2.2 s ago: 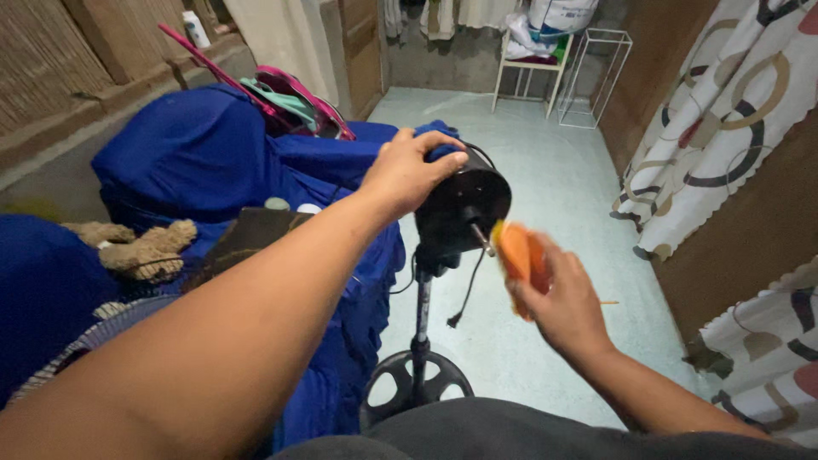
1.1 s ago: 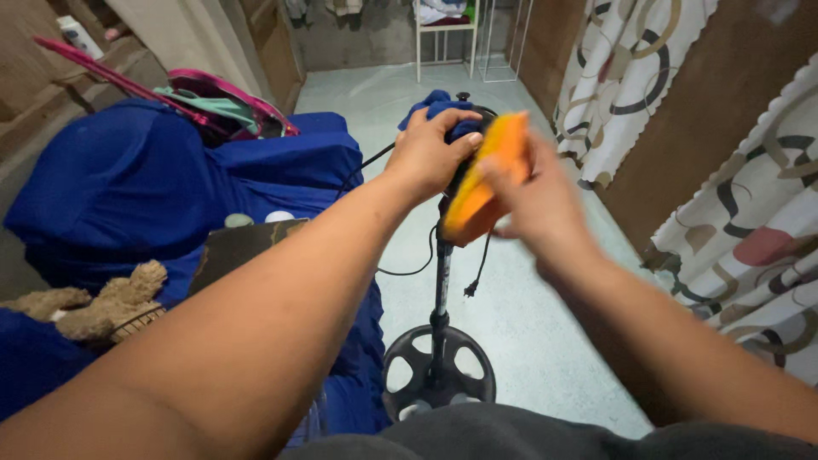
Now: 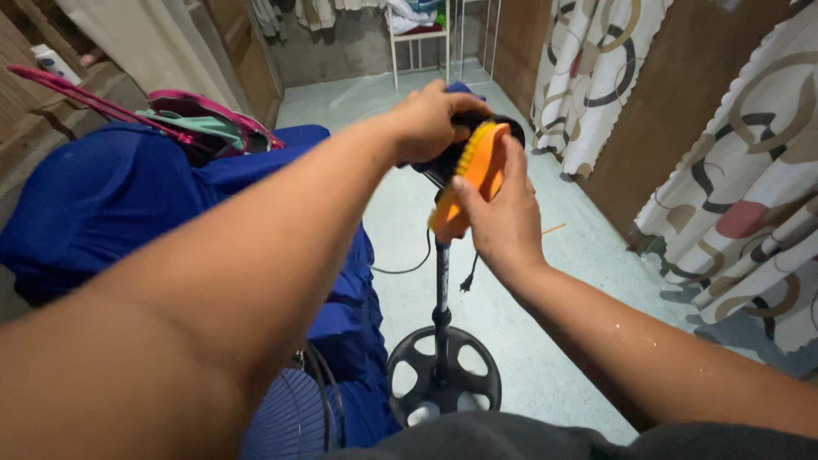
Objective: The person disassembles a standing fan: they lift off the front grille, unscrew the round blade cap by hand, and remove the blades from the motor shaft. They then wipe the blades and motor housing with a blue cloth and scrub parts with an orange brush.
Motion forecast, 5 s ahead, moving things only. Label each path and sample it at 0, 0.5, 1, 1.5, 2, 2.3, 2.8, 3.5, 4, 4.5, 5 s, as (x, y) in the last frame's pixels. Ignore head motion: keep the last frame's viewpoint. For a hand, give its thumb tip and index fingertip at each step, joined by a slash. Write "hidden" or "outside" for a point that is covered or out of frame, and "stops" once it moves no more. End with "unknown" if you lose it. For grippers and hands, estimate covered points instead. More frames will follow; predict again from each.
orange scrub brush: (470, 179) (456, 200) (467, 245) (475, 226) (493, 225) (502, 218) (528, 165) (523, 138) (530, 168) (561, 94) (445, 167)
blue cleaning cloth: (460, 97) (458, 101) (454, 102) (454, 102) (453, 102) (450, 102) (441, 103) (433, 106) (428, 111) (380, 161) (424, 253)
left hand: (467, 134)/(489, 109) (459, 141)/(496, 114) (455, 144)/(493, 116) (454, 147)/(489, 117) (463, 157)/(487, 115) (461, 158)/(484, 115) (456, 159)/(476, 113) (449, 164)/(465, 115) (447, 156)/(455, 116) (377, 133)/(353, 111) (377, 157)/(402, 165)
right hand: (460, 186)/(505, 135) (451, 209)/(496, 158) (462, 245)/(498, 204) (467, 231)/(504, 198) (486, 226)/(517, 185) (492, 219)/(523, 172) (516, 195)/(527, 132) (516, 191)/(517, 128) (519, 204)/(518, 154) (550, 79)/(533, 83) (430, 153)/(406, 147)

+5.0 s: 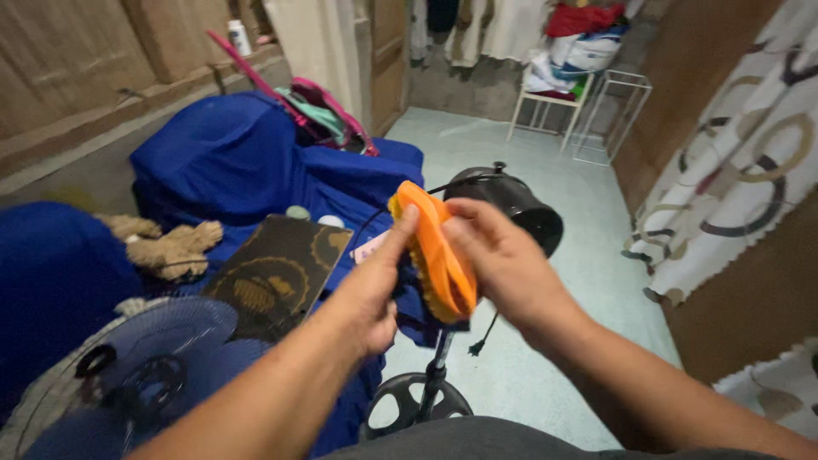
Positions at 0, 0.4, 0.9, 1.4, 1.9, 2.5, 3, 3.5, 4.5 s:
orange scrub brush: (435, 252) (382, 289) (322, 306) (195, 384) (192, 371) stops
blue cleaning cloth: (417, 313) (412, 351) (387, 347) (443, 305) (605, 213) (545, 245) (564, 256) (538, 276) (532, 261)
left hand: (407, 211)/(437, 224) (364, 244)/(411, 262) (315, 273)/(353, 268) (204, 361)/(170, 356) (429, 228)/(428, 200) (500, 233)/(500, 191) (495, 230)/(492, 189) (489, 223)/(490, 187) (486, 225)/(485, 187)
right hand: (453, 227)/(443, 210) (401, 303)/(399, 299) (379, 306)/(370, 310) (467, 245)/(437, 259) (611, 181)/(605, 153) (539, 241)/(547, 200) (565, 240)/(574, 220) (534, 261)/(537, 243) (528, 229)/(545, 227)

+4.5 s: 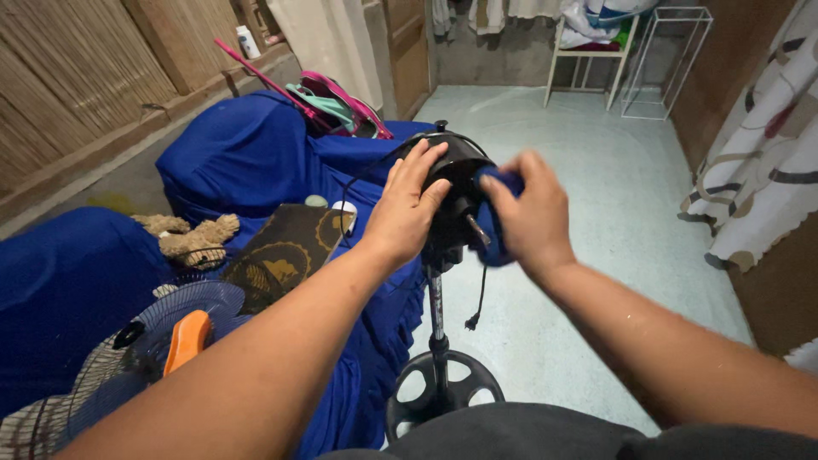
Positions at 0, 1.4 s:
blue cleaning cloth: (496, 217) (473, 254)
right hand: (488, 184)/(508, 180) (486, 215)/(479, 202)

